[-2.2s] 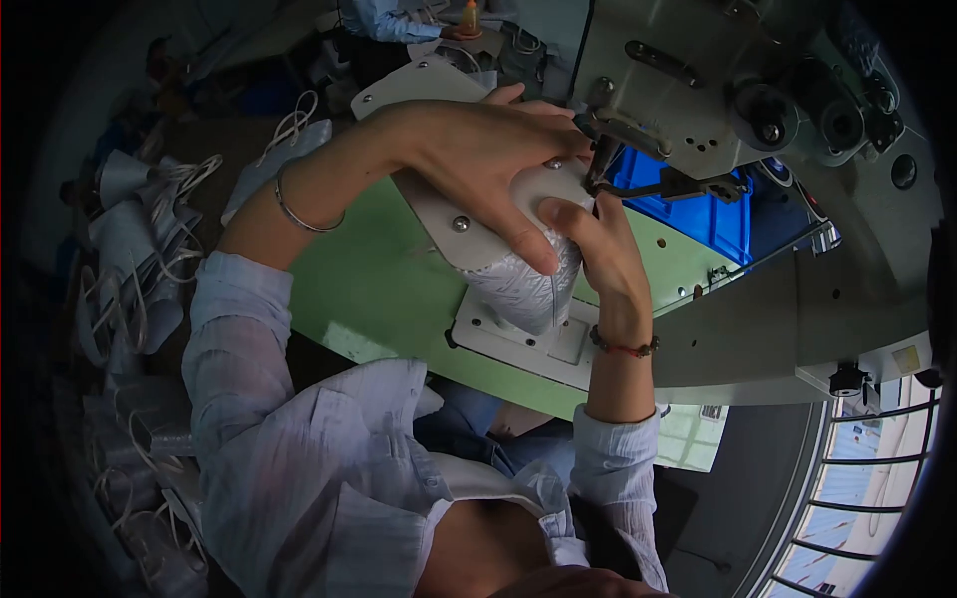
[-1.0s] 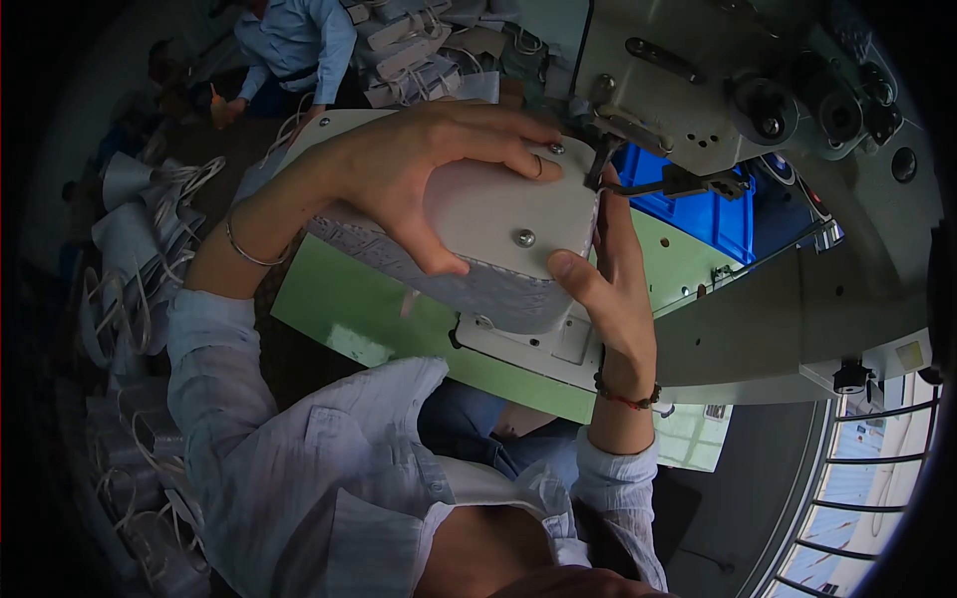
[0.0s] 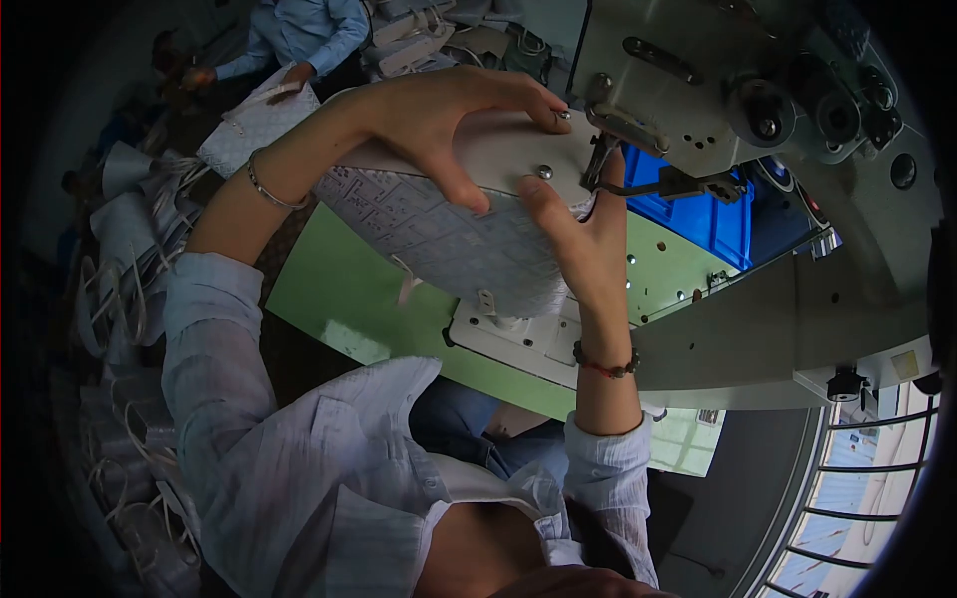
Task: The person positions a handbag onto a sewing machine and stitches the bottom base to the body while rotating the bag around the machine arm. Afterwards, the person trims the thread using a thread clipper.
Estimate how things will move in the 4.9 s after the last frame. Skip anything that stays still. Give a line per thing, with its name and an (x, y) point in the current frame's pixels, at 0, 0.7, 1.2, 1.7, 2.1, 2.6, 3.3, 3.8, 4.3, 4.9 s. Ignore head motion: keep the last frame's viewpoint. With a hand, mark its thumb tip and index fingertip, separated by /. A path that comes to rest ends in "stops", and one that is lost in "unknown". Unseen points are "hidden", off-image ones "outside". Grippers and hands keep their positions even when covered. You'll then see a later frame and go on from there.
white patterned handbag: (456, 202) (423, 272) (444, 342) (445, 337) (443, 334) (455, 299) (471, 253) (483, 234) (489, 211) (504, 179)
left hand: (466, 199)/(547, 132) (489, 242)/(529, 128) (497, 273)/(494, 138) (295, 387)/(369, 350) (339, 406)/(371, 310) (342, 363)/(353, 310) (418, 428)/(373, 310) (442, 390)/(391, 269) (458, 351)/(413, 225) (482, 297)/(443, 178)
right hand: (527, 187)/(569, 135) (545, 195)/(553, 139) (547, 244)/(585, 173) (577, 258)/(606, 188) (604, 263)/(611, 190) (584, 255)/(593, 189) (617, 257)/(585, 201) (599, 256)/(585, 195) (531, 283)/(596, 196) (507, 255)/(592, 186)

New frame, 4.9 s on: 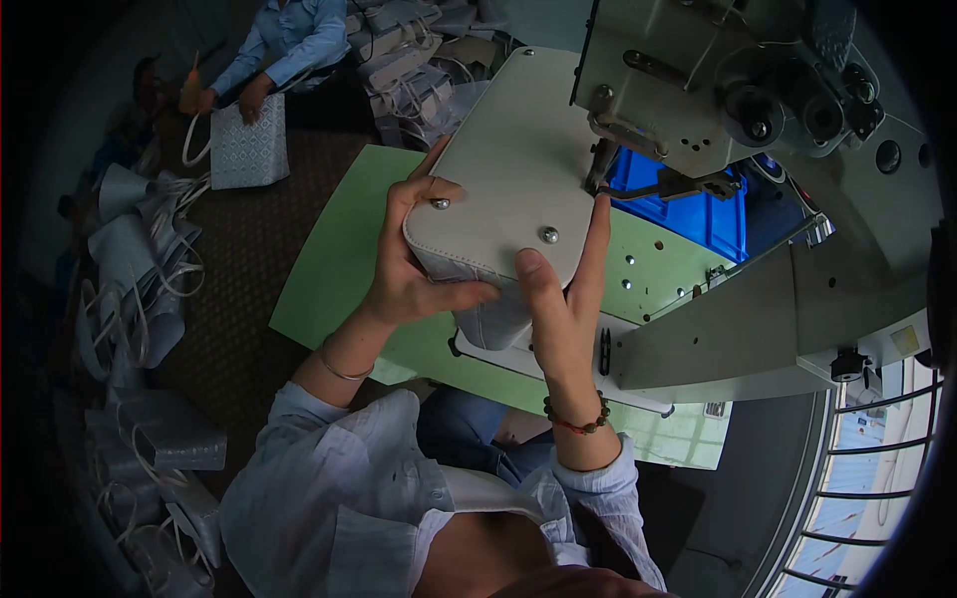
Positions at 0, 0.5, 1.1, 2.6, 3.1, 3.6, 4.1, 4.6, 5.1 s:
white patterned handbag: (508, 187) (514, 174) (516, 184) (462, 235) (464, 229) (466, 215) (460, 209) (460, 203) (451, 195)
left hand: (492, 302)/(449, 189) (500, 258)/(462, 160) (493, 222)/(553, 132) (451, 284)/(542, 227) (458, 277)/(550, 214) (465, 255)/(554, 201) (460, 258)/(550, 202) (459, 251)/(543, 205) (465, 259)/(549, 209)
right hand: (516, 260)/(592, 190) (497, 220)/(592, 169) (523, 186)/(580, 150) (532, 325)/(592, 251) (542, 313)/(603, 236) unknown

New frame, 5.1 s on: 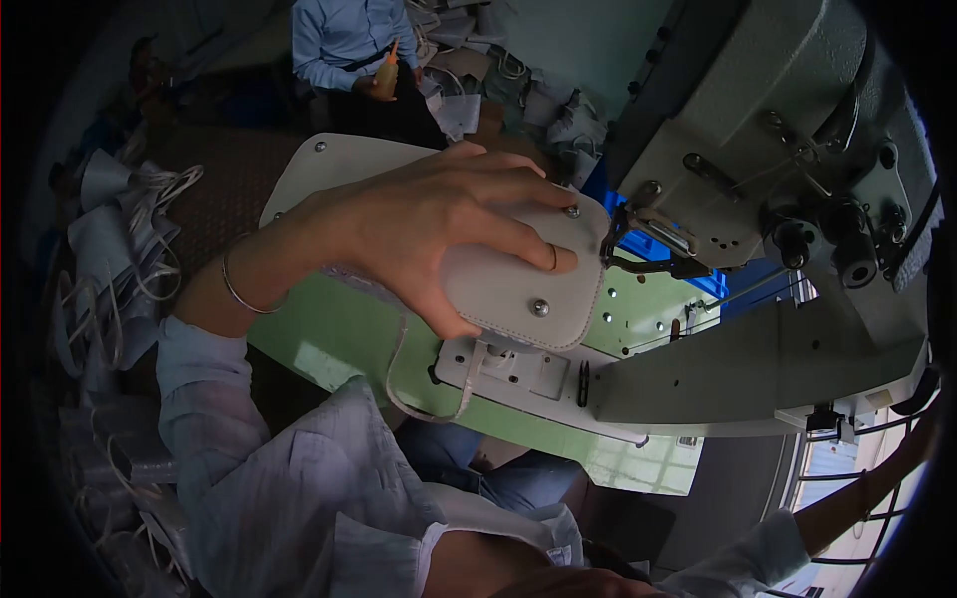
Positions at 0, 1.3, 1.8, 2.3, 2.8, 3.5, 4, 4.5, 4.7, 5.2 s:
white patterned handbag: (449, 247) (457, 261) (455, 253) (455, 248) (459, 254) (469, 252) (462, 258) (463, 260) (460, 259) (434, 295)
left hand: (458, 314)/(552, 271) (467, 318)/(563, 266) (461, 306)/(555, 266) (458, 298)/(552, 263) (461, 304)/(567, 260) (472, 304)/(570, 260) (468, 305)/(574, 253) (463, 301)/(571, 244) (466, 302)/(566, 245) (500, 358)/(564, 274)

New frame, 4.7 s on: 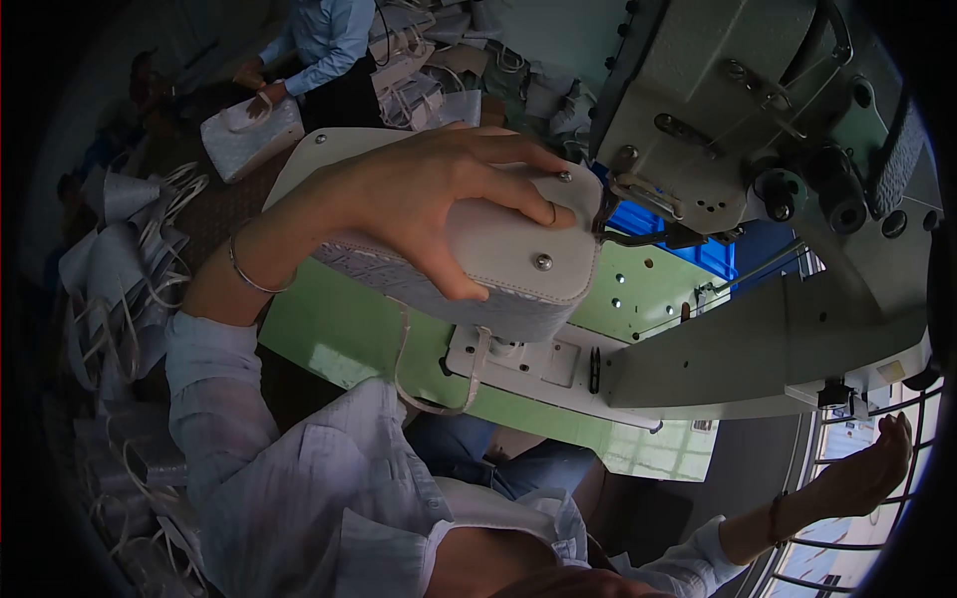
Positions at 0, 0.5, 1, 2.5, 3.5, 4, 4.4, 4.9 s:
white patterned handbag: (452, 244) (430, 281) (463, 309) (523, 320) (458, 362) (386, 404) (375, 413) (398, 406)
left hand: (460, 286)/(555, 224) (497, 340)/(554, 253) (518, 384)/(546, 275) (479, 462)/(435, 372) (435, 487)/(323, 399) (420, 498)/(288, 408) (409, 496)/(282, 401) (410, 488)/(289, 397)
right hand: (885, 436)/(895, 420) (649, 294)/(644, 268) (637, 273)/(628, 252) (590, 342)/(597, 344) (655, 277)/(645, 265) (637, 269)/(626, 259) (620, 266)/(606, 258) (609, 265)/(595, 257)

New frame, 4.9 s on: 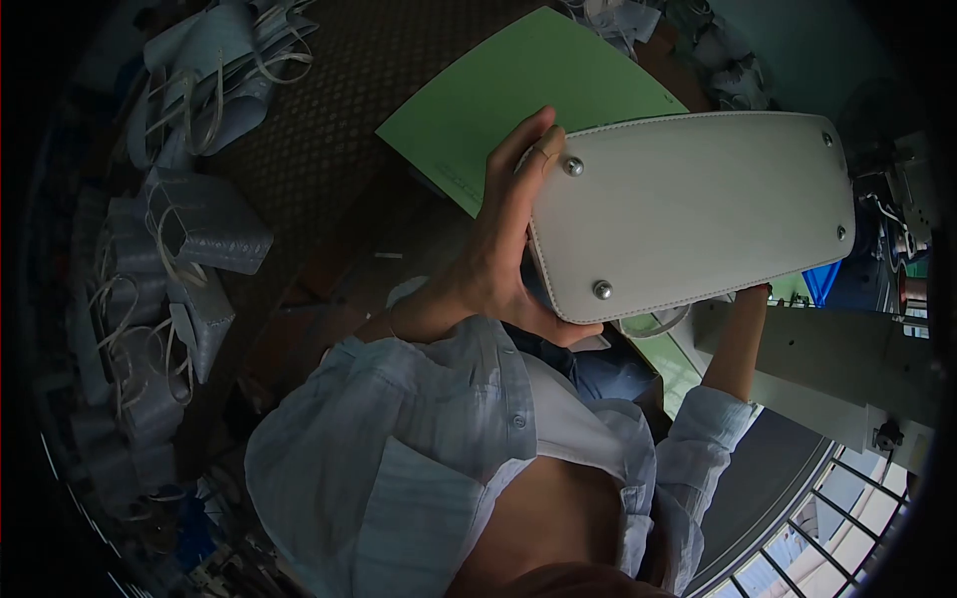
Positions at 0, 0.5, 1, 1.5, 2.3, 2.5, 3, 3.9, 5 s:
white patterned handbag: (691, 214) (736, 184) (757, 224) (799, 220) (816, 229) (831, 241) (695, 189) (556, 210) (676, 319)
black thread clipper: hidden (774, 262) (819, 290) hidden hidden hidden hidden hidden (723, 372)
left hand: (596, 327)/(560, 138) (612, 236)/(645, 105) (798, 248)/(848, 150) (792, 243)/(851, 155) (804, 252)/(860, 157) (778, 240)/(844, 128) (633, 313)/(596, 79) (469, 92)/(443, 109) (679, 332)/(709, 325)
right hand: (771, 222)/(759, 208) (807, 232)/(790, 232) (839, 287)/(831, 266) (899, 456)/(909, 445) unknown

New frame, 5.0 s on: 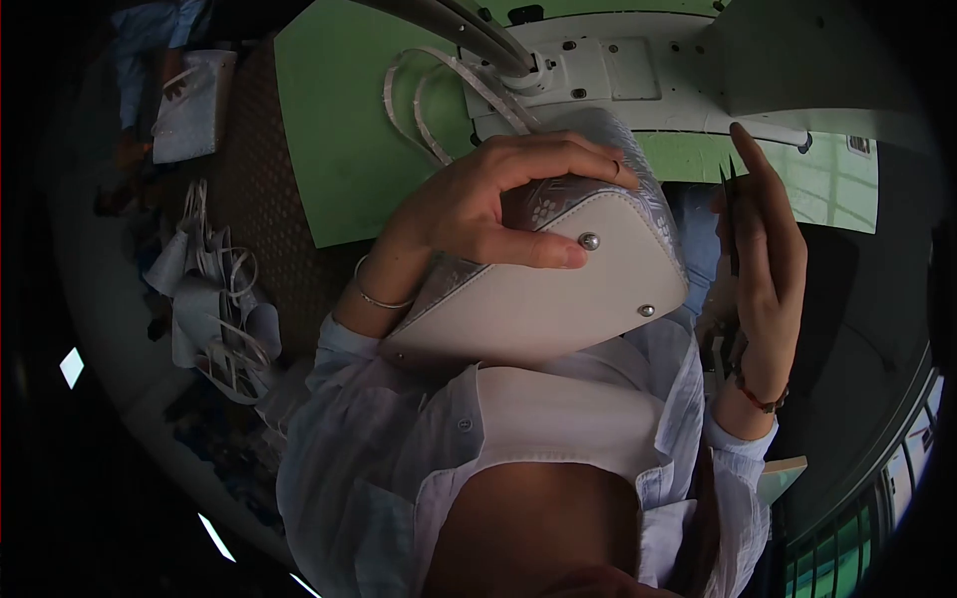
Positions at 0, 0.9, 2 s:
black thread clipper: (731, 217) (700, 164) (695, 172)
left hand: (566, 260)/(624, 183) (572, 263)/(607, 200) (570, 264)/(600, 208)
right hand: (739, 197)/(718, 144) (641, 193)/(645, 171) (645, 203)/(644, 186)

